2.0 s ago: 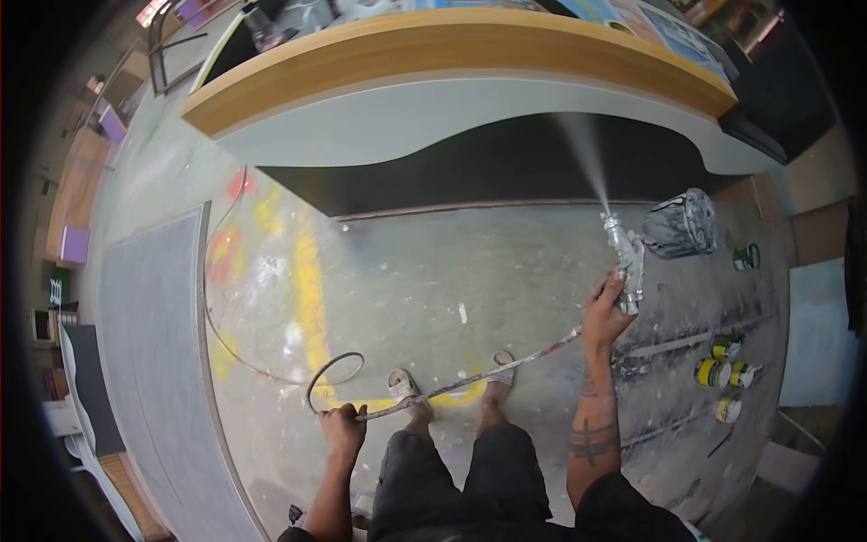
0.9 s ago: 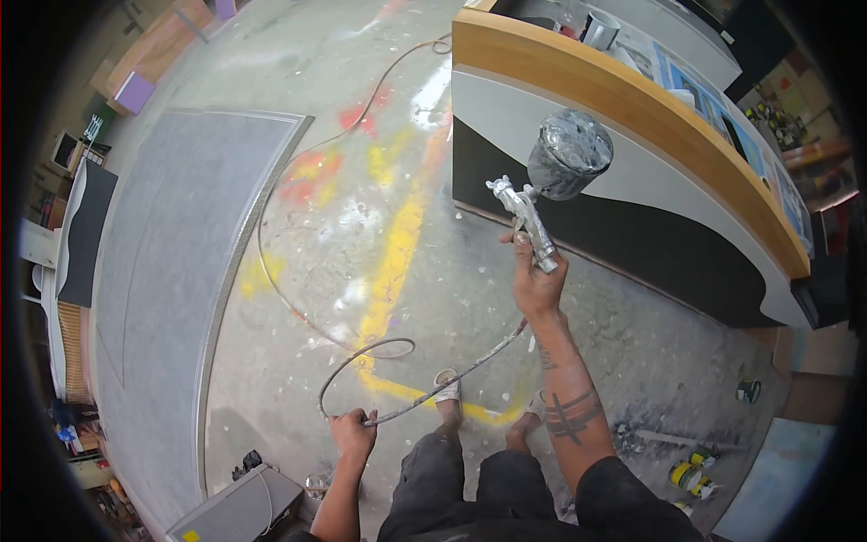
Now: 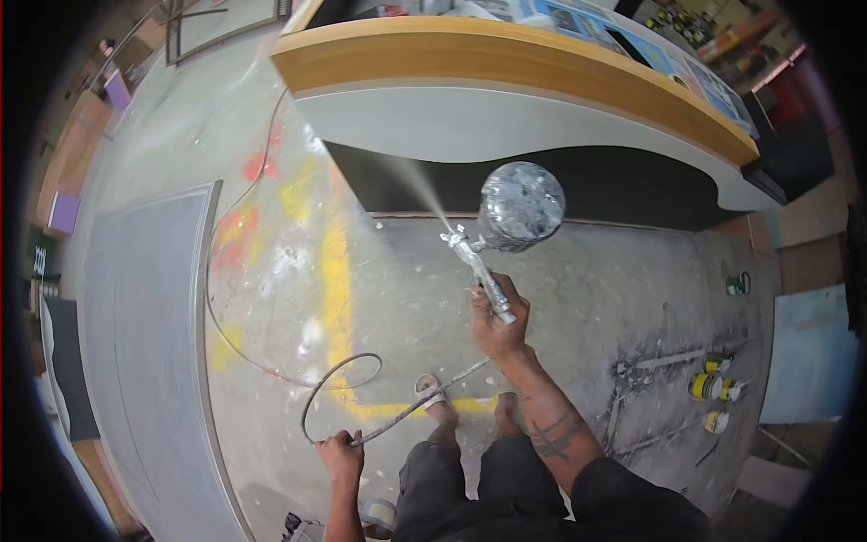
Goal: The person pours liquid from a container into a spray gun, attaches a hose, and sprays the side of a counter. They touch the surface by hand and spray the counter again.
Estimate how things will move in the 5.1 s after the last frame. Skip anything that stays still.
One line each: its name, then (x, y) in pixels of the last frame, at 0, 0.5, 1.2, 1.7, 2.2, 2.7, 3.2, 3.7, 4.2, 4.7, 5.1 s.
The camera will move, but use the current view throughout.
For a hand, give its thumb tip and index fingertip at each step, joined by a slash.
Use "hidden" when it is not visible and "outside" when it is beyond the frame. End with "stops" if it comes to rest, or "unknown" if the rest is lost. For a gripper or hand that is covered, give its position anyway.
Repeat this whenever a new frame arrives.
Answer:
silver spray gun with paint cup: (477, 252) (693, 264) (573, 270) (445, 281) (651, 281) (523, 280) (453, 278) (629, 293) (450, 287) (512, 276) (568, 288)
paint-stained air hose: (368, 436) (472, 416) (416, 454) (393, 456) (445, 440) (399, 454) (391, 450) (429, 437) (372, 444) (398, 440) (399, 432)
left hand: (359, 435)/(351, 446) (464, 415)/(450, 426) (408, 455)/(399, 467) (385, 456)/(377, 471) (437, 441)/(426, 455) (394, 454)/(384, 467) (383, 453)/(374, 467) (423, 438)/(412, 450) (367, 446)/(358, 458) (391, 441)/(381, 455) (392, 434)/(381, 448)
right hand: (474, 289)/(482, 278) (680, 277)/(671, 281) (562, 298)/(561, 297) (453, 314)/(460, 302) (633, 296)/(624, 298) (516, 308)/(518, 304) (456, 307)/(462, 297) (608, 307)/(598, 310) (445, 310)/(452, 302) (503, 300)/(507, 297) (551, 303)/(543, 305)

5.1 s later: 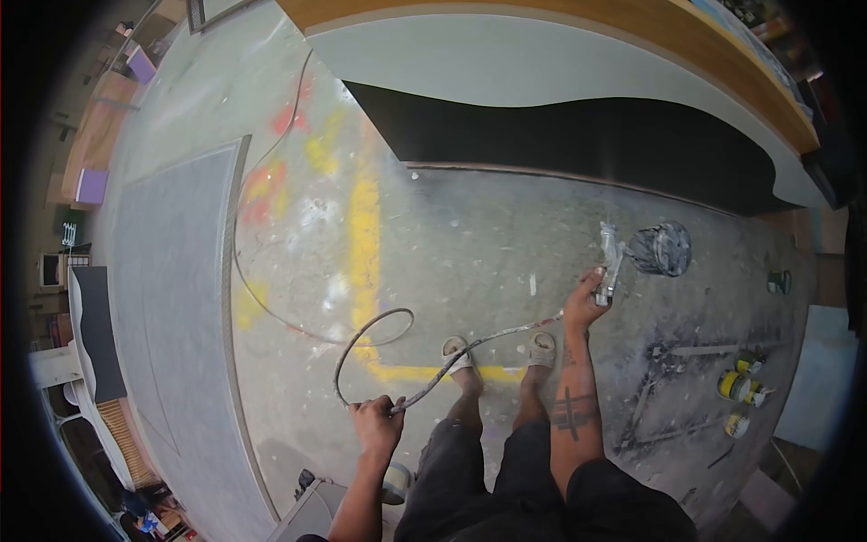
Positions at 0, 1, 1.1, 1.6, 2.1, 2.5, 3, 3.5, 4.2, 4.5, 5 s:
silver spray gun with paint cup: (616, 253) (552, 250) (575, 257) (549, 268) (733, 245) (787, 263) (795, 263) (801, 247) (828, 256) (832, 267) (805, 261)
paint-stained air hose: (410, 401) (395, 397) (398, 396) (392, 390) (532, 367) (652, 356) (667, 338) (708, 304) (766, 296) (775, 299) (743, 324)
left hand: (402, 402)/(389, 416) (386, 399)/(374, 411) (389, 397)/(377, 409) (379, 390)/(367, 402) (518, 371)/(504, 388) (646, 361)/(638, 374) (663, 340)/(659, 347) (705, 303)/(706, 307) (768, 297)/(766, 298) (777, 303)/(776, 303) (743, 325)/(743, 329)
right hand: (596, 269)/(586, 270) (539, 272)/(538, 272) (556, 276)/(552, 274) (540, 292)/(536, 285) (723, 261)/(714, 259) (781, 267)/(776, 265) (795, 272)/(788, 264) (798, 252)/(794, 250) (824, 256)/(822, 253) (828, 264)/(825, 261) (803, 270)/(801, 266)

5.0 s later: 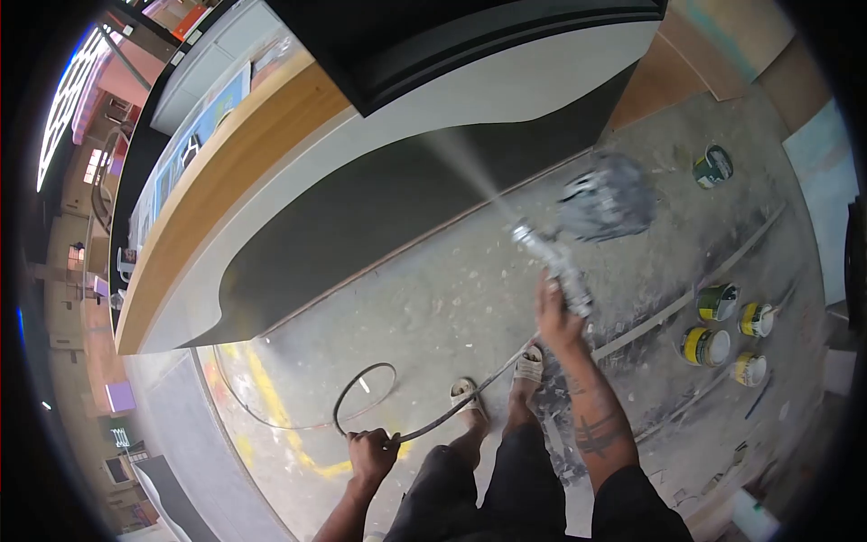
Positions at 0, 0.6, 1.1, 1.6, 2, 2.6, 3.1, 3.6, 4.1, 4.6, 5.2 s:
silver spray gun with paint cup: (553, 253) (627, 194) (708, 165) (574, 247) (685, 164) (637, 210) (663, 184) (677, 175) (638, 202) (724, 164) (578, 280)
paint-stained air hose: (409, 435) (471, 420) (507, 401) (474, 430) (530, 397) (520, 409) (548, 399) (552, 383) (547, 393) (552, 378) (412, 471)
left hand: (398, 440)/(386, 448) (458, 426)/(445, 437) (496, 412)/(483, 421) (461, 433)/(448, 441) (518, 410)/(506, 417) (509, 418)/(498, 424) (535, 410)/(527, 416) (542, 391)/(531, 398) (533, 401)/(525, 406) (544, 389)/(534, 395) (404, 477)/(396, 482)
right hand: (545, 285)/(545, 272) (621, 216)/(617, 221) (689, 176)/(679, 180) (584, 275)/(582, 270) (674, 179)/(668, 184) (632, 228)/(630, 231) (654, 199)/(650, 202) (668, 187)/(662, 190) (634, 217)/(634, 223) (707, 170)/(701, 168) (564, 305)/(561, 297)

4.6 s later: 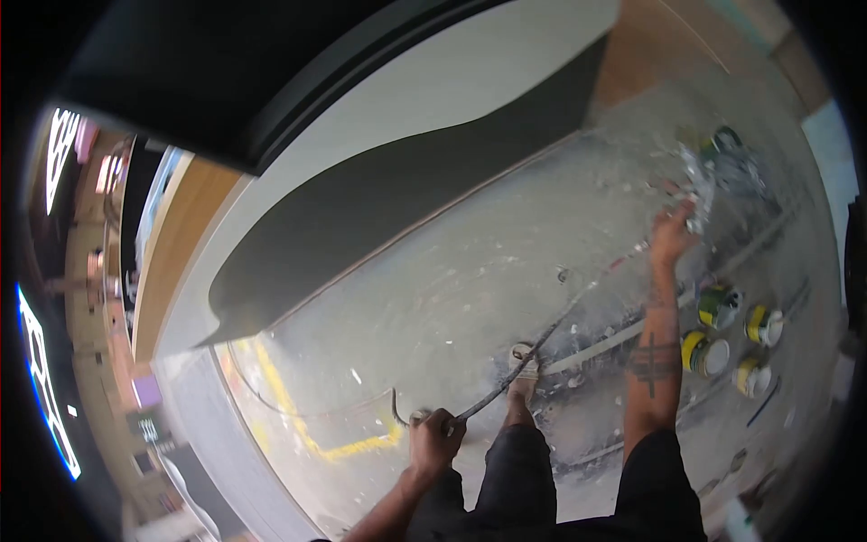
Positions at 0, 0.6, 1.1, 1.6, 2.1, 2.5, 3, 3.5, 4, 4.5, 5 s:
silver spray gun with paint cup: (703, 186) (505, 320) (365, 412) (380, 380) (288, 400) (306, 382) (443, 346) (332, 372) (304, 381) (412, 376) (456, 333)
paint-stained air hose: (469, 412) (365, 468) (317, 483) (322, 469) (309, 481) (318, 466) (339, 455) (316, 461) (318, 465) (333, 453) (348, 447)
left hand: (459, 422)/(449, 425) (359, 472)/(353, 475) (313, 484)/(309, 487) (318, 470)/(314, 474) (307, 483)/(304, 487) (313, 470)/(308, 474) (333, 462)/(329, 464) (313, 467)/(310, 468) (313, 472)/(310, 474) (328, 460)/(325, 464) (343, 453)/(339, 456)
right hand: (678, 193)/(672, 189) (490, 342)/(490, 333) (361, 426)/(364, 412) (376, 392)/(381, 381) (292, 414)/(297, 408) (306, 396)/(312, 391) (431, 348)/(432, 343) (332, 385)/(336, 381) (306, 396)/(310, 391) (399, 379)/(408, 359) (448, 340)/(449, 332)

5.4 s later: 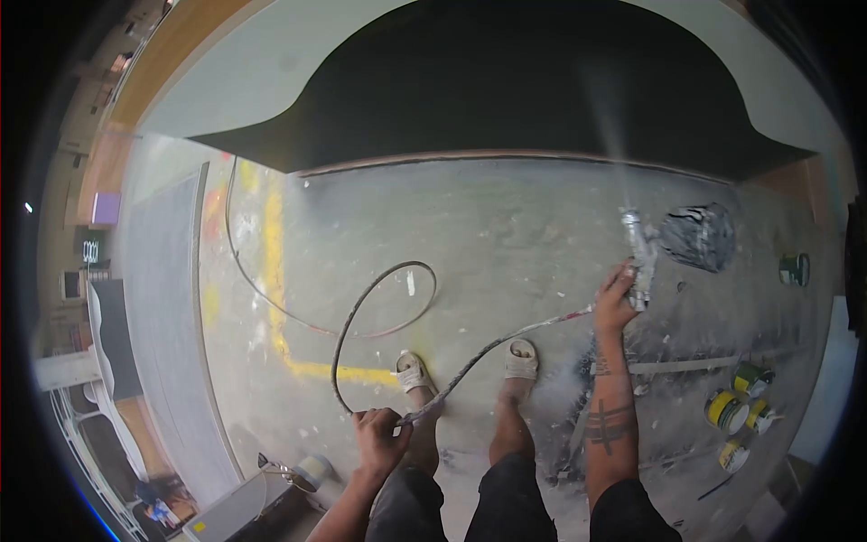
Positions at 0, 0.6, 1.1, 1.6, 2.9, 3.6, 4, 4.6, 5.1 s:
silver spray gun with paint cup: (642, 248) (439, 234) (729, 249) (744, 300) (257, 233) (224, 237) (193, 241) (270, 262) (199, 257)
paint-stained air hose: (419, 412) (360, 410) (481, 392) (497, 397) (256, 402) (236, 396) (234, 393) (241, 394) (240, 399)
left hand: (405, 424)/(399, 427) (348, 423)/(342, 428) (464, 405)/(455, 411) (485, 411)/(479, 406) (254, 409)/(253, 414) (236, 404)/(236, 412) (235, 401)/(234, 409) (238, 402)/(238, 408) (240, 407)/(240, 415)
right hand: (625, 268)/(624, 260) (442, 264)/(452, 253) (709, 248)/(700, 248) (735, 299)/(732, 290) (256, 254)/(265, 255) (223, 255)/(230, 258) (193, 258)/(199, 252) (267, 278)/(272, 283) (198, 275)/(205, 269)

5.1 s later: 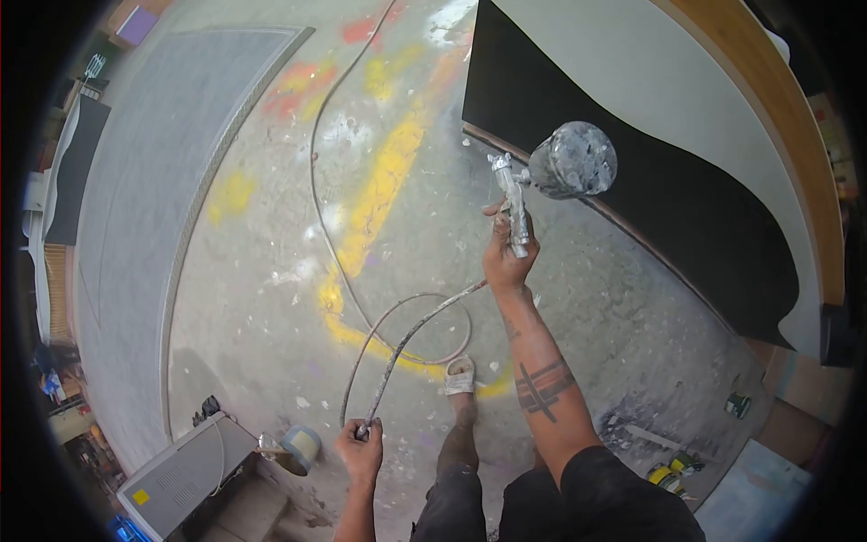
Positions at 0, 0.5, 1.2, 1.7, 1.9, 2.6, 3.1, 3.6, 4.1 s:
silver spray gun with paint cup: (516, 188) (555, 242) (514, 211) (626, 276) (685, 316) (747, 371) (763, 390) (759, 391) (747, 396)
paint-stained air hose: (374, 408) (366, 407) (381, 403) (438, 388) (517, 391) (678, 405) (716, 417) (719, 415) (707, 412)
left hand: (375, 422)/(371, 433) (363, 422)/(359, 434) (377, 415)/(371, 426) (428, 402)/(421, 408) (502, 401)/(496, 405) (677, 411)/(676, 415) (715, 424)/(715, 421) (718, 420)/(719, 419) (707, 411)/(710, 410)
right hand: (497, 216)/(501, 210) (534, 260)/(528, 251) (500, 237)/(509, 231) (614, 293)/(618, 291) (672, 325)/(669, 325) (742, 374)/(740, 374) (760, 389)/(758, 387) (756, 391)/(753, 388) (745, 401)/(742, 396)

